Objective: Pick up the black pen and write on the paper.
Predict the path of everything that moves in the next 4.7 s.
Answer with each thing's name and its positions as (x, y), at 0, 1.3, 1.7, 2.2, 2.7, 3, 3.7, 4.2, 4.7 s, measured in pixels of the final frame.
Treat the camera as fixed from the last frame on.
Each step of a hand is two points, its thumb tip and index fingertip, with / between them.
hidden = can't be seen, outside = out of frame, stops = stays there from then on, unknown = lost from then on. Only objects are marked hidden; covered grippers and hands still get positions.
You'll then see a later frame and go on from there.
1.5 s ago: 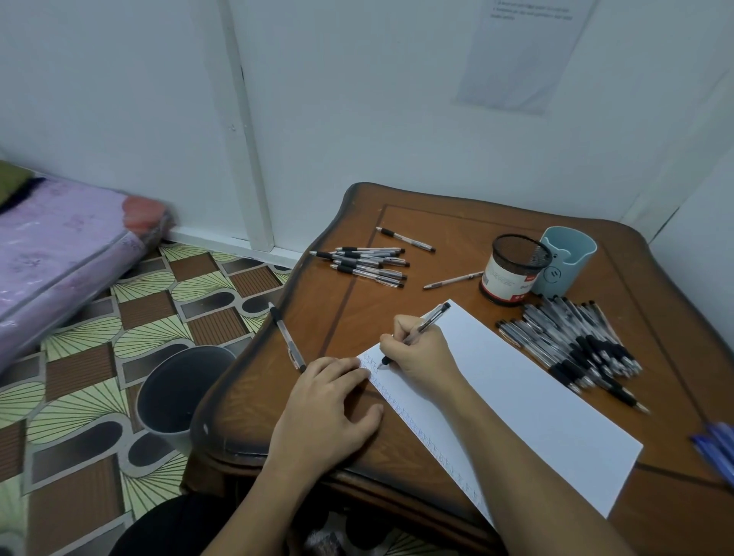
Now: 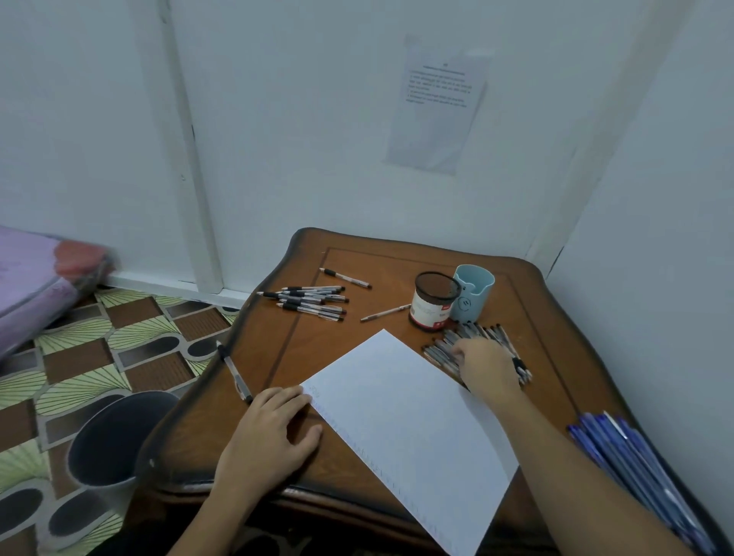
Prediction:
black-grip pen: (234, 371) (233, 371) (357, 332) (362, 342) (355, 351) (357, 365) stops
left hand: (320, 425)/(314, 391) (241, 441)/(229, 408) (284, 422)/(280, 381) (311, 409)/(310, 381) stops
right hand: (467, 354)/(454, 344) (243, 382)/(249, 383) (372, 299)/(363, 291) (392, 306)/(361, 326) (337, 331)/(329, 351) (324, 371)/(345, 378) stops

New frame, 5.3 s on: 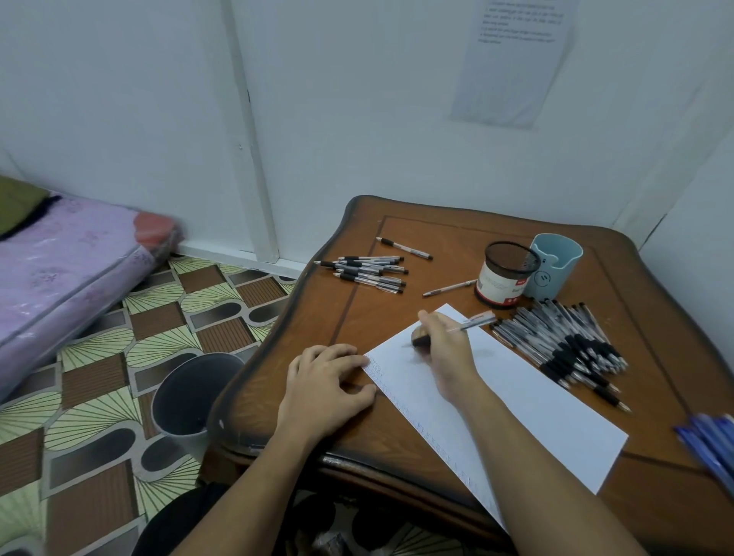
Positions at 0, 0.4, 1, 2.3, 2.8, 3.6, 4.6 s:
black-grip pen: (454, 329) (434, 329) (539, 310) hidden hidden hidden hidden
black-grip pen: hidden hidden hidden (421, 266) (461, 326) (434, 318) (415, 343)
right hand: (418, 314)/(418, 335) (428, 302)/(415, 305) (546, 322)/(537, 295) (448, 245)/(445, 243) (435, 280)/(427, 274) (415, 307)/(419, 319) (385, 355)/(407, 362)

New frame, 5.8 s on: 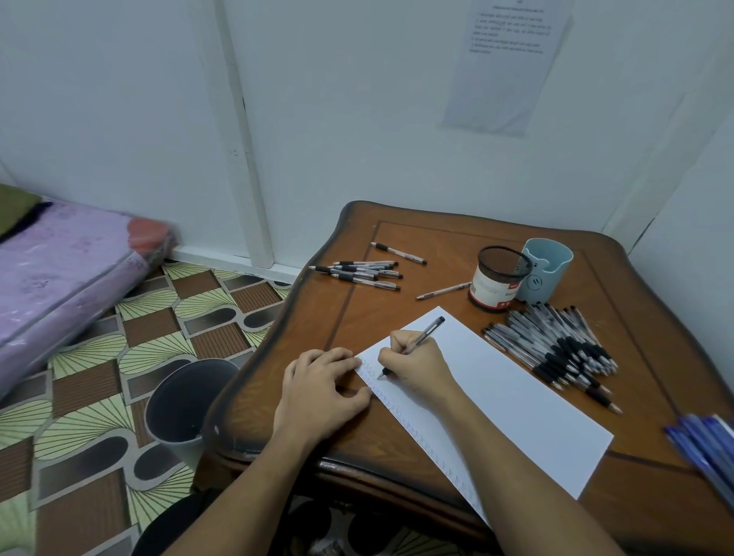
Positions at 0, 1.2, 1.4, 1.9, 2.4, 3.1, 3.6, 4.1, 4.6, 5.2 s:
black-grip pen: (412, 347) (421, 335) (422, 332) hidden hidden hidden hidden hidden hidden hidden
black-grip pen: (366, 282) (366, 282) (366, 282) (366, 282) (366, 282) (431, 284) (455, 326) (427, 335) (430, 333) (426, 345)
right hand: (384, 356)/(406, 363) (421, 310)/(404, 322) (423, 317)/(404, 316) (544, 329)/(537, 321) (410, 291)/(404, 282) (442, 245)/(439, 240) (461, 275)/(439, 281) (407, 313)/(404, 333) (401, 320)/(402, 353) (404, 343)/(395, 327)

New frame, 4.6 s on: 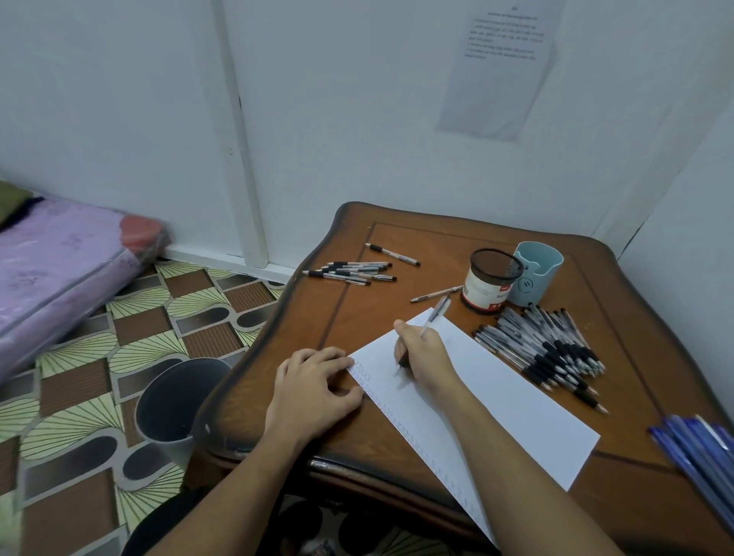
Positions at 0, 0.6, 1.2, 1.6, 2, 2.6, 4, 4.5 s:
black-grip pen: (422, 334) (418, 345) (416, 345) (407, 352) (405, 351) (406, 350) (424, 342) (415, 337)
right hand: (393, 321)/(394, 353) (396, 343)/(387, 328) (374, 342)/(393, 359) (368, 356)/(394, 370) (370, 358)/(397, 369) (374, 356)/(398, 367) (389, 335)/(403, 355) (417, 312)/(397, 327)

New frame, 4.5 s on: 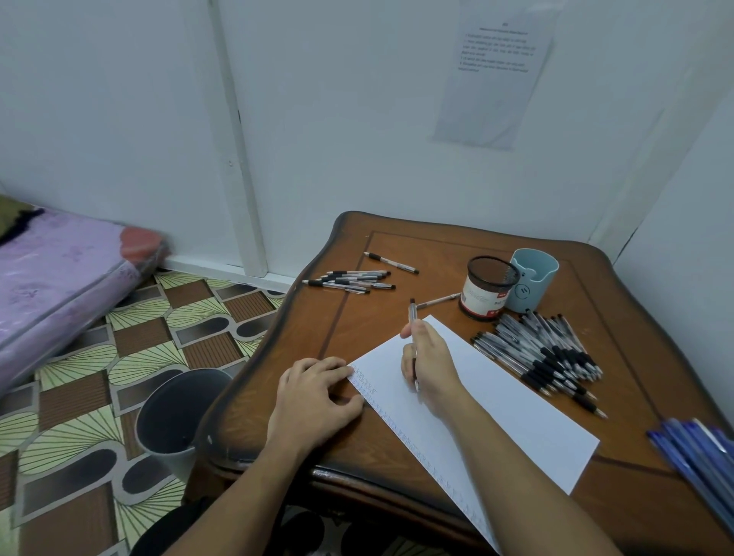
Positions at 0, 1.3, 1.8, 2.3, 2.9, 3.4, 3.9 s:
black-grip pen: (364, 284) (364, 284) (376, 276) (439, 314) (411, 328) (417, 362) (410, 364)
right hand: (416, 320)/(397, 335) (397, 288)/(390, 272) (390, 277)/(393, 275) (437, 271)/(427, 260) (424, 302)/(394, 320) (374, 360)/(394, 367) (383, 372)/(405, 377)

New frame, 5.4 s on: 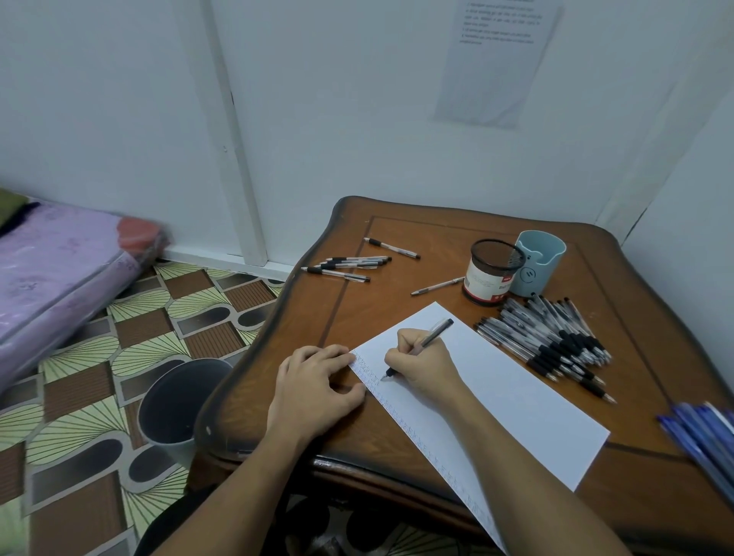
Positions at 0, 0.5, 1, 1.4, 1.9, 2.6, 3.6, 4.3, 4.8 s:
black-grip pen: (417, 349) (444, 336) (422, 334) (484, 297) hidden hidden hidden hidden hidden
slim clear pen: (439, 285) (439, 285) (439, 285) (439, 285) (439, 285) (424, 280) (419, 347) (414, 356) (418, 354)
right hand: (390, 358)/(413, 362) (411, 323)/(416, 341) (419, 304)/(400, 319) (487, 309)/(480, 291) (534, 292)/(532, 298) (410, 284)/(404, 285) (370, 339)/(407, 360) (386, 359)/(413, 367) (389, 359)/(414, 367)

